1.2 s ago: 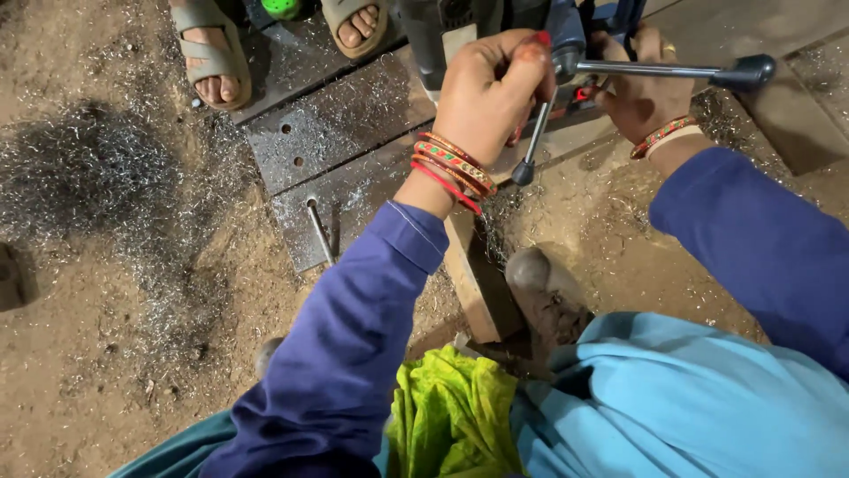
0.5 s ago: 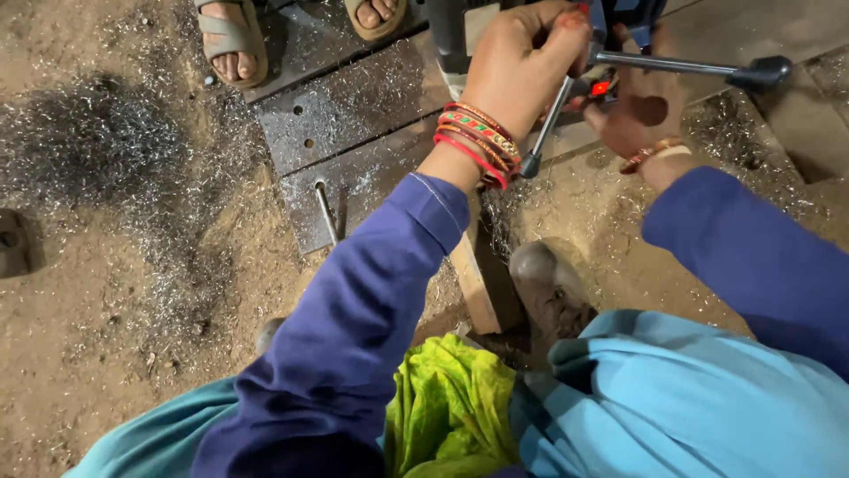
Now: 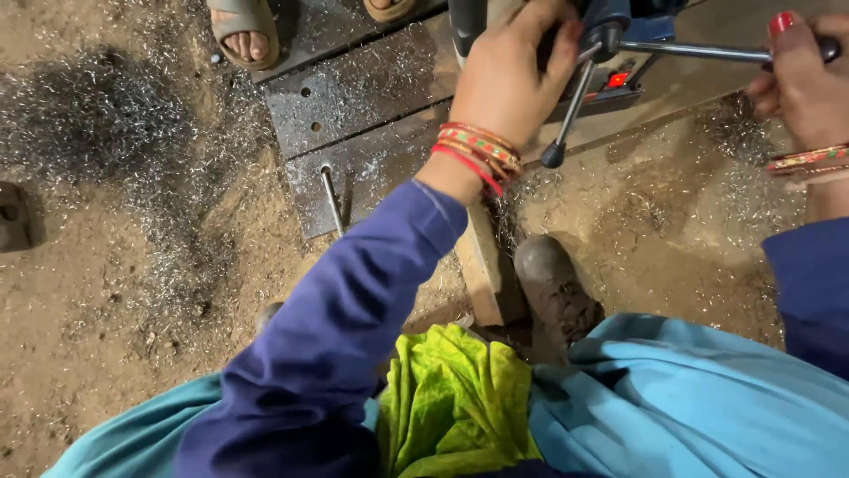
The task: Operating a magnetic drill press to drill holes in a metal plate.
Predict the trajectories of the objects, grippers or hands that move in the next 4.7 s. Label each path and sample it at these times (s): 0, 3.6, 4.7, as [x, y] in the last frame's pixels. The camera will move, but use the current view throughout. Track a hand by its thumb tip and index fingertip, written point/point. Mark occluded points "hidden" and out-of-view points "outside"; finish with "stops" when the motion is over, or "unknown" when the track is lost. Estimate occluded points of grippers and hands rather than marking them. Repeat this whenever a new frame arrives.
three-spoke drill feed handle with black knobs: [604, 42] [595, 59] [596, 44]
left hand: [576, 24]/[567, 23] [572, 52]/[563, 47] [538, 89]/[507, 95]
right hand: [793, 27]/[788, 31] [760, 78]/[730, 105] [768, 36]/[779, 27]

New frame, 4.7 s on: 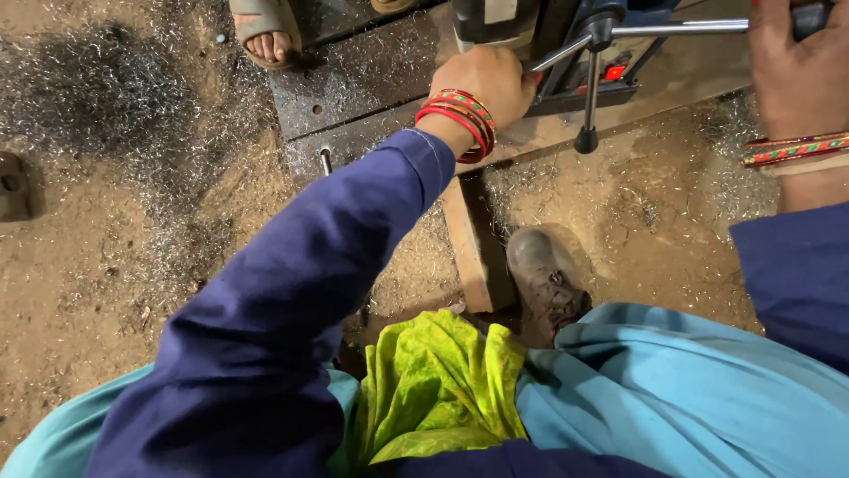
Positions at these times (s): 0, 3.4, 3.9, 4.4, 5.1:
three-spoke drill feed handle with black knobs: [598, 32] [588, 52] [601, 52] [624, 35] [597, 23]
left hand: [538, 75]/[508, 81] [565, 50]/[545, 60] [571, 60]/[550, 65] [573, 74]/[544, 78] [566, 59]/[529, 66]

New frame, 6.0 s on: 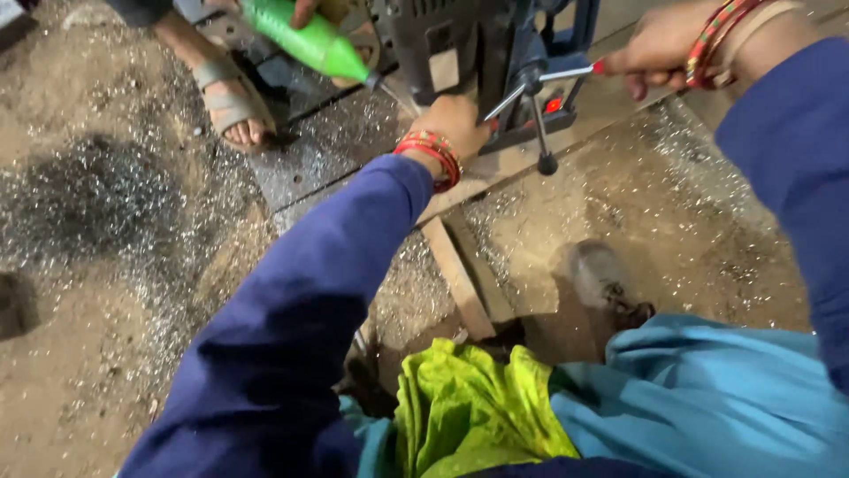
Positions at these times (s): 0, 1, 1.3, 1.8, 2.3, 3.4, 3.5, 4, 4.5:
three-spoke drill feed handle with black knobs: [531, 80] [541, 80] [544, 80] [544, 80] [544, 81] [541, 81] [542, 82] [549, 79] [550, 80]
left hand: [496, 124]/[469, 123] [501, 118]/[481, 123] [504, 118]/[482, 124] [504, 118]/[483, 124] [504, 117]/[483, 123] [502, 119]/[482, 122] [504, 120]/[484, 124] [514, 118]/[489, 123] [515, 116]/[491, 123]
right hand: [606, 69]/[639, 97] [627, 65]/[661, 95] [628, 63]/[662, 96] [629, 64]/[665, 91] [625, 62]/[666, 96] [626, 64]/[665, 91] [624, 65]/[666, 88] [634, 67]/[684, 88] [634, 67]/[686, 89]

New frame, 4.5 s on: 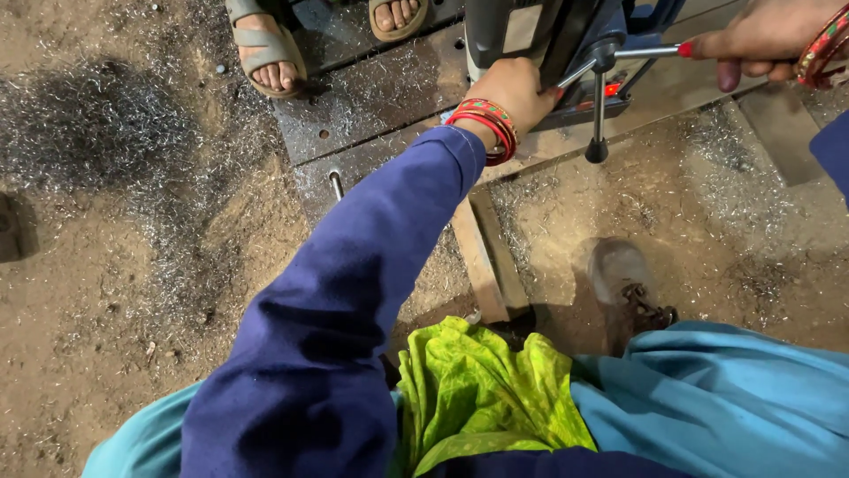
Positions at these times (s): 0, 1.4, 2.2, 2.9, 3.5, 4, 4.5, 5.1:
right hand: [691, 54]/[741, 84] [687, 51]/[740, 80] [681, 46]/[730, 75] [688, 40]/[732, 70] [686, 43]/[729, 72] stops

